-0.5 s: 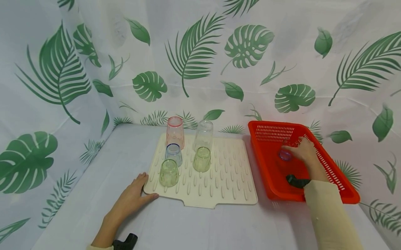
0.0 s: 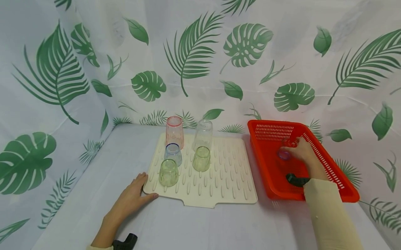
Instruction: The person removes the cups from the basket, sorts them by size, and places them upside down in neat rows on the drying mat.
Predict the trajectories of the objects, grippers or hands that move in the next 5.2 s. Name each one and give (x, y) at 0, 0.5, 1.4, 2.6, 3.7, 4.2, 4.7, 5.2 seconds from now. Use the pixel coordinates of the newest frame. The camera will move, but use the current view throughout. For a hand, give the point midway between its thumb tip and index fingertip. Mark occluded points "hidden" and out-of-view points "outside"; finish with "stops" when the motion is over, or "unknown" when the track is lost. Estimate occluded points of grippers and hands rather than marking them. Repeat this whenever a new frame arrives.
clear blue plastic cup: (288, 148) (284, 149) (283, 144) (276, 129) (252, 129) (245, 136) (241, 140) (236, 142)
right hand: (295, 145) (291, 148) (291, 142) (284, 124) (261, 127) (254, 133) (250, 138) (245, 140)

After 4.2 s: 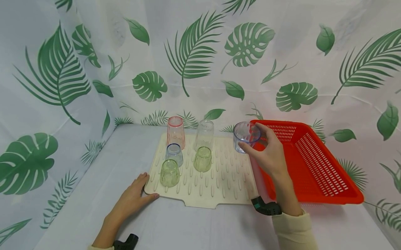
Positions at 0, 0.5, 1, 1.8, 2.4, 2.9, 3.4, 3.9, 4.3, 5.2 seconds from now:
clear blue plastic cup: (246, 137) (242, 141) (237, 143) (225, 149) (216, 156) (212, 160) (209, 162) (206, 161) (205, 160) (212, 156)
right hand: (255, 133) (251, 138) (246, 140) (233, 148) (224, 155) (220, 159) (217, 162) (213, 164) (208, 170) (226, 160)

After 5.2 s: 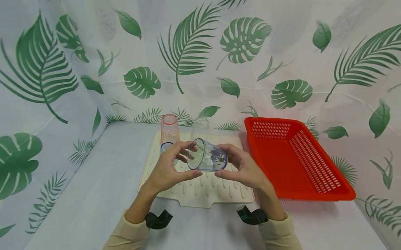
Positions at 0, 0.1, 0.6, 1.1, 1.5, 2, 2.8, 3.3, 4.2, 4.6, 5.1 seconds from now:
clear blue plastic cup: (207, 156) (208, 156) (210, 155) (211, 156) (217, 157) (220, 156) (205, 162) (200, 171) (198, 175) stops
left hand: (206, 157) (206, 157) (206, 158) (207, 161) (202, 159) (172, 152) (158, 163) unknown
right hand: (222, 160) (222, 159) (224, 157) (226, 156) (231, 153) (232, 151) (212, 158) (207, 164) (204, 170) stops

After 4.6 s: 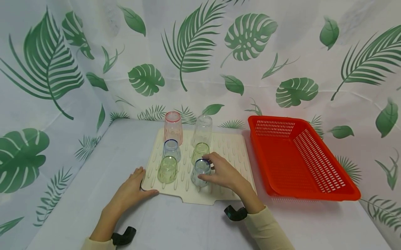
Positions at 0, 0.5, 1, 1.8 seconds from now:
right hand: (207, 168) (208, 166) (215, 158) unknown

